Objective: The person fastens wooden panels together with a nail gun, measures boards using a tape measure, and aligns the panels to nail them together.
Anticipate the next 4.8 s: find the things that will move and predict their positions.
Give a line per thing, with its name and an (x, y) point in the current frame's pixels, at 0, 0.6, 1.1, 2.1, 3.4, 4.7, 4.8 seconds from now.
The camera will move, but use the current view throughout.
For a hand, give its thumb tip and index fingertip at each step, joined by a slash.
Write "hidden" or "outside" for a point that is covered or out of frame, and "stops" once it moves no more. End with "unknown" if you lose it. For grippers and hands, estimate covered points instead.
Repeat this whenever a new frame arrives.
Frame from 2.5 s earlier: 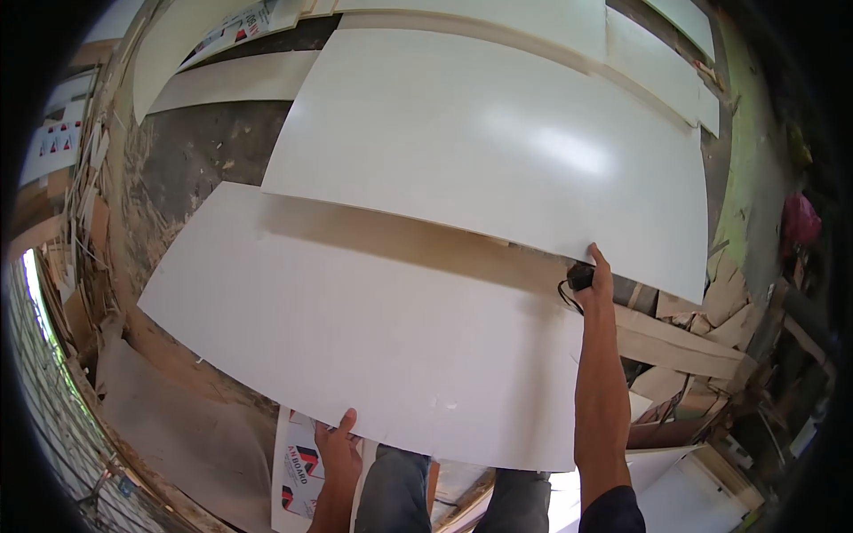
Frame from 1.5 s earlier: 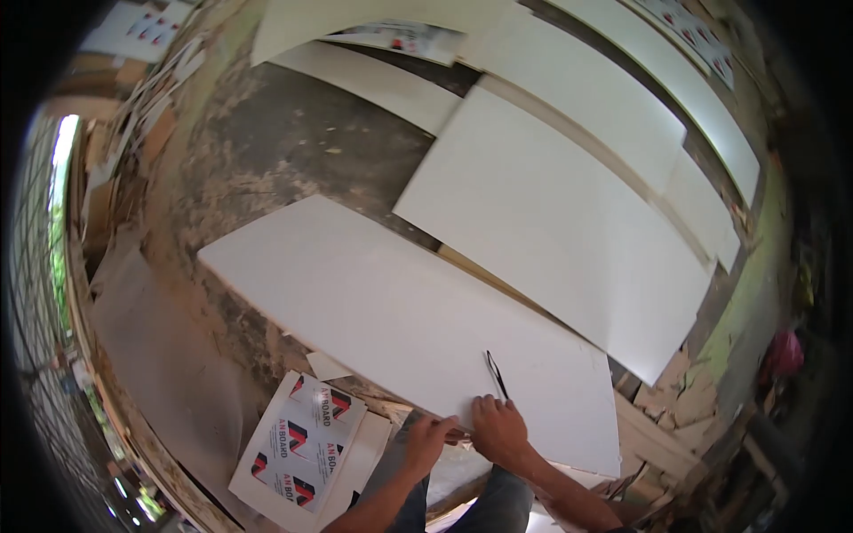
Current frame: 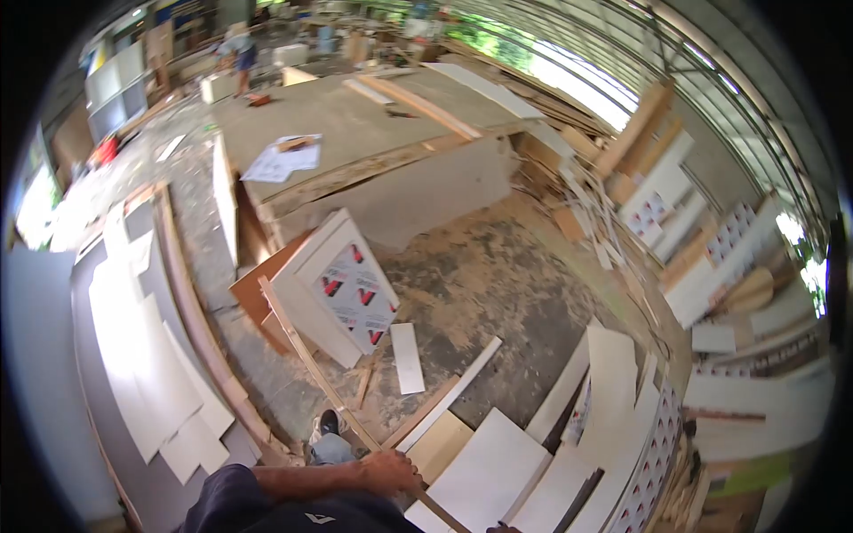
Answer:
long white laminated panel: hidden (213, 382) (138, 261) (133, 190) (157, 120) (204, 74) (213, 67)
black tape measure: hidden hidden hidden (119, 186) (228, 99) (226, 107) (226, 107)

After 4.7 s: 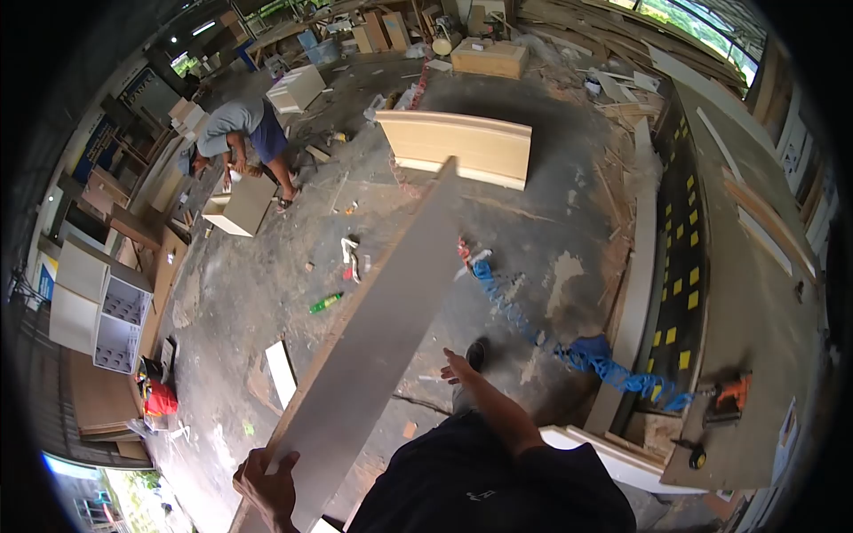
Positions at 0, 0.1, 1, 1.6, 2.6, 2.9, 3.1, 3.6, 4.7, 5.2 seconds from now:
long white laminated panel: (360, 360) (374, 321) (510, 56) (656, 63) (635, 63) (592, 81) (583, 102) (571, 127) (565, 134) (564, 136)
orange nail gun with blue hose: (726, 397) (726, 397) (726, 397) (726, 397) hidden hidden hidden hidden hidden (637, 184)
left hand: (294, 459)/(270, 462) (292, 426)/(264, 425) (355, 28)/(344, 24) outside (583, 93)/(582, 99) (538, 138)/(527, 133) (531, 141)/(519, 135) (565, 131)/(557, 138) (539, 141)/(530, 137) (526, 142)/(527, 135)
right hand: (444, 347)/(445, 359) (448, 328)/(444, 347) (571, 145)/(559, 134) (734, 148)/(755, 160) (641, 48)/(651, 48) (606, 62)/(611, 64) (594, 78)/(598, 80) (573, 103)/(577, 105) (573, 139)/(575, 140) (573, 160)/(575, 160)

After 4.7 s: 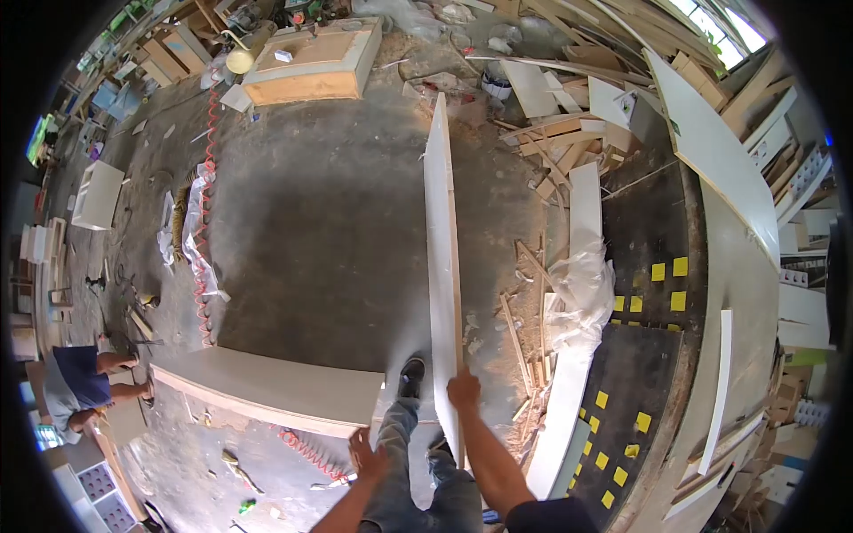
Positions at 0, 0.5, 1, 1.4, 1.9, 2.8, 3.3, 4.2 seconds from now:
long white laminated panel: (444, 273) (443, 285) (420, 303) (404, 295) (398, 299) (398, 304) (384, 302) (384, 302)
panel with wooden trim: (267, 390) (271, 396) (269, 399) (267, 401) (263, 401) (269, 409) (281, 420) (281, 420)
left hand: (388, 448)/(372, 430) (366, 432)/(366, 414) (364, 429)/(366, 417) (364, 429)/(367, 418) (365, 427)/(366, 422) (367, 428)/(368, 418) (369, 438)/(371, 419) unknown
right hand: (454, 376)/(460, 366) (452, 429)/(457, 413) (411, 423)/(414, 407) (382, 409)/(385, 392) (366, 394)/(375, 382) (380, 394)/(377, 383) (391, 418)/(386, 413) unknown

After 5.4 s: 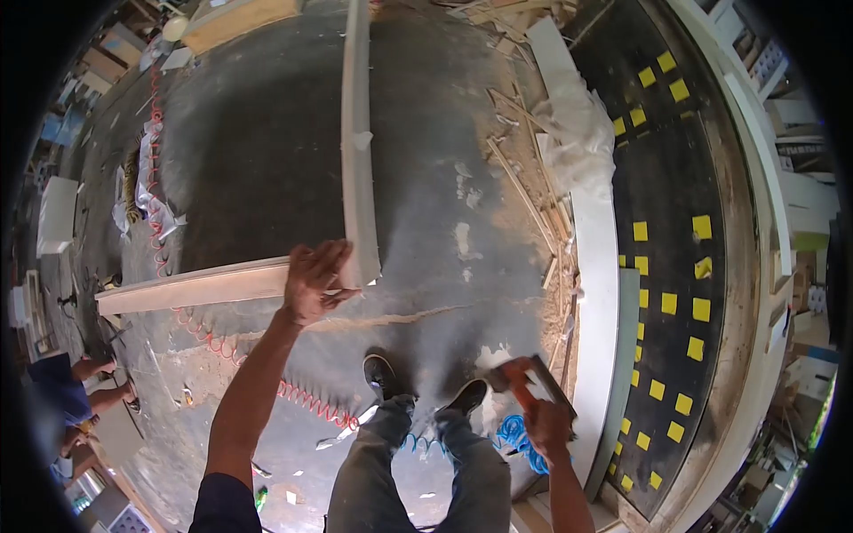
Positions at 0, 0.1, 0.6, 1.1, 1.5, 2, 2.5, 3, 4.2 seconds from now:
long white laminated panel: (357, 140) (358, 143) (364, 153) (359, 151) (357, 166) (358, 161) (362, 151) (360, 139) (356, 134)
orange nail gun with blue hose: (530, 389) (498, 368) (513, 275) (525, 271) (513, 297) (527, 285) (478, 266) (475, 269) (474, 285)
panel with wooden trim: (220, 285) (204, 286) (180, 286) (211, 275) (226, 272) (220, 269) (227, 272) (241, 286) (249, 313)
right hand: (528, 418)/(538, 412) (502, 390)/(512, 384) (526, 304)/(534, 296) (531, 301)/(539, 289) (519, 323)/(526, 312) (530, 313)/(539, 302) (485, 287)/(492, 281) (485, 295)/(486, 284) (384, 281)/(391, 236)

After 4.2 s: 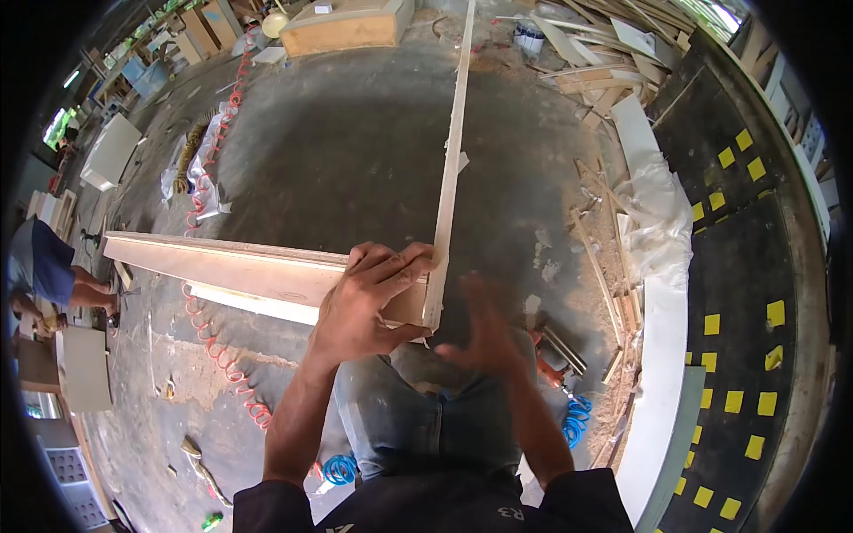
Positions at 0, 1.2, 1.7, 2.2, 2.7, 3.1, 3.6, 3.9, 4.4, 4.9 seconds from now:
long white laminated panel: (452, 153) (449, 159) (447, 156) (441, 178) (439, 181) (440, 182) (439, 183) (439, 179) (443, 168) (443, 170)
panel with wooden trim: (253, 276) (237, 299) (233, 300) (236, 297) (235, 293) (235, 296) stops
left hand: (419, 331)/(433, 264) (413, 353)/(430, 289) (410, 349)/(431, 292) (409, 340)/(428, 282) (411, 340)/(427, 282) (409, 343)/(428, 284) (409, 342)/(427, 285) (408, 344)/(427, 285) (406, 342)/(422, 284) (408, 341)/(420, 273)
right hand: (450, 334)/(476, 277) (412, 337)/(447, 279) (417, 333)/(446, 282) stops

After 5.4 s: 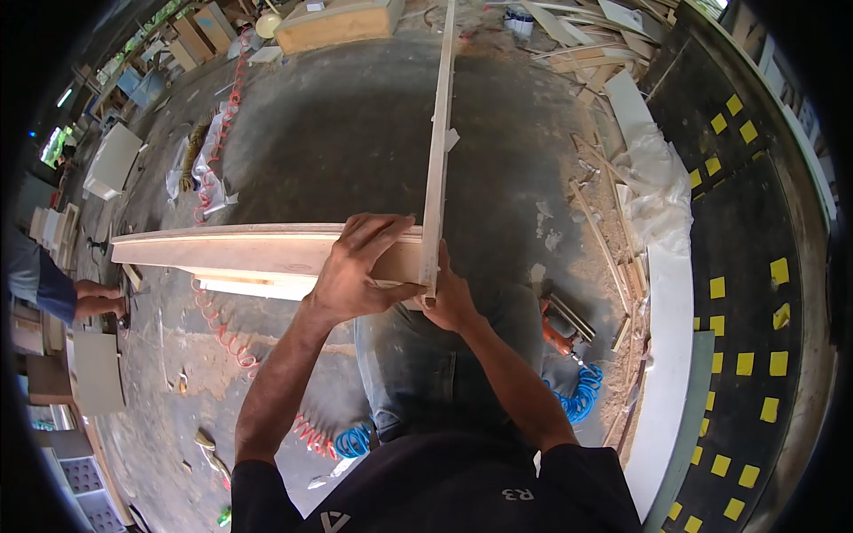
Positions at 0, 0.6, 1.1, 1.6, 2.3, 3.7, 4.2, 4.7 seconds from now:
orange nail gun with blue hose: (561, 324) (561, 324) (561, 324) (561, 324) (561, 324) (561, 323) (566, 314) (578, 302)
right hand: (416, 292)/(427, 247) (416, 290)/(428, 247) (418, 292)/(428, 246) (418, 292)/(439, 241) (417, 296)/(433, 246) (543, 336)/(550, 324) (562, 328)/(569, 320) (590, 330)/(567, 309)

